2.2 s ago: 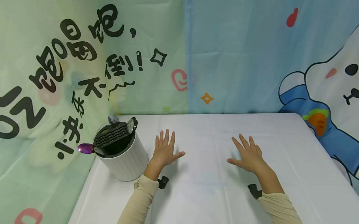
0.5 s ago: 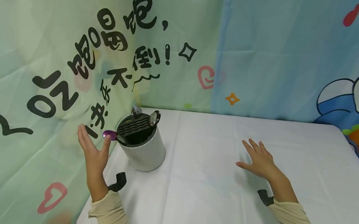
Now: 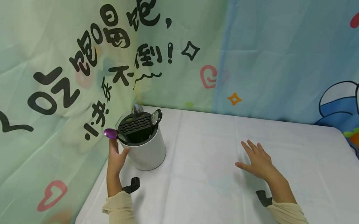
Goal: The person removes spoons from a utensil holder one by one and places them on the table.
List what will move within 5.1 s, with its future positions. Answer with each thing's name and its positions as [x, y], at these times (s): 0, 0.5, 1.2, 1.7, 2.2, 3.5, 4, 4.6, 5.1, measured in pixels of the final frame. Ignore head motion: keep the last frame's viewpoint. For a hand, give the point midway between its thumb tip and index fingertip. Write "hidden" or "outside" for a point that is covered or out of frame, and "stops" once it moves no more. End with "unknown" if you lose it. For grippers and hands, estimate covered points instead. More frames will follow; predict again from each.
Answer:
long black spoon: [160, 115] [160, 115] [160, 115] [157, 115] [161, 113] [192, 135] [191, 145] [189, 159] [187, 163]
left hand: [136, 135] [143, 134] stops
right hand: [245, 150] [213, 135] [172, 115] [170, 119] [178, 111] [205, 118] [204, 126] [202, 137] [199, 142]

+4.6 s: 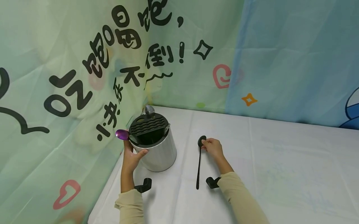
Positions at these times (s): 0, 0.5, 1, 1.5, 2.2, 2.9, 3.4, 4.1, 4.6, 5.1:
pink-handled spoon: [150, 111] [150, 111] [150, 111] [150, 111] [150, 111] [150, 111] [150, 111] [148, 107] [147, 104] [149, 94]
right hand: [213, 139] [210, 144] [212, 144] [214, 145] [220, 133] [187, 110] [166, 106] [166, 108] [164, 102] [170, 84]

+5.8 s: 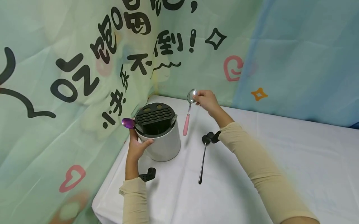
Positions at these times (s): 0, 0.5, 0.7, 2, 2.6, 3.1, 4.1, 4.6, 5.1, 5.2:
pink-handled spoon: [189, 112] [188, 151] [187, 156] stops
white-handled spoon: [174, 119] [174, 119] [174, 119] [174, 119] [174, 119] [173, 119] [216, 113] [232, 140] [230, 152] [230, 153]
right hand: [205, 99] [204, 133] [203, 138] [199, 115] [187, 121] [185, 122] [235, 105] [246, 123] [243, 134] [242, 136]

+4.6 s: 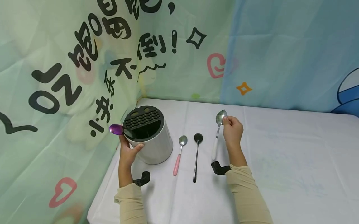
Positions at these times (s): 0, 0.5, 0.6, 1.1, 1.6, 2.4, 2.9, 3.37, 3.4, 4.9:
white-handled spoon: [218, 135] [217, 146] [217, 148] [214, 153] stops
white-handled spoon: [128, 133] [128, 133] [128, 133] [128, 133] [128, 133] [128, 133] [128, 133] [128, 133] [128, 133] [145, 115]
right hand: [233, 117] [232, 128] [231, 130] [227, 135] [226, 138] [230, 137] [229, 127] [178, 104] [174, 105] [160, 103]

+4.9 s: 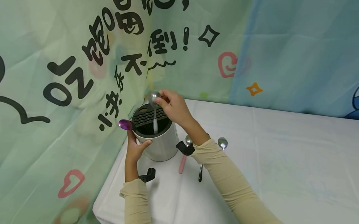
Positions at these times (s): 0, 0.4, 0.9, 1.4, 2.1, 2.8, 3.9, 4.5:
white-handled spoon: [155, 112] [183, 94] [241, 110] [241, 155] [239, 160] [242, 159] stops
iridescent purple spoon: [127, 125] [127, 125] [127, 125] [127, 125] [127, 125] [127, 125] [127, 122] [142, 96]
right hand: [169, 101] [201, 82] [256, 96] [252, 136] [248, 143] [242, 118] [143, 122] [156, 92]

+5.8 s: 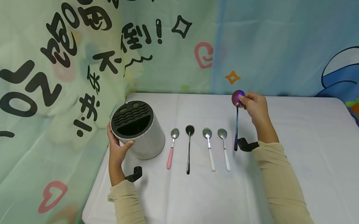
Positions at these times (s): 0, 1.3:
iridescent purple spoon: [237, 120] [244, 154]
right hand: [246, 98] [259, 127]

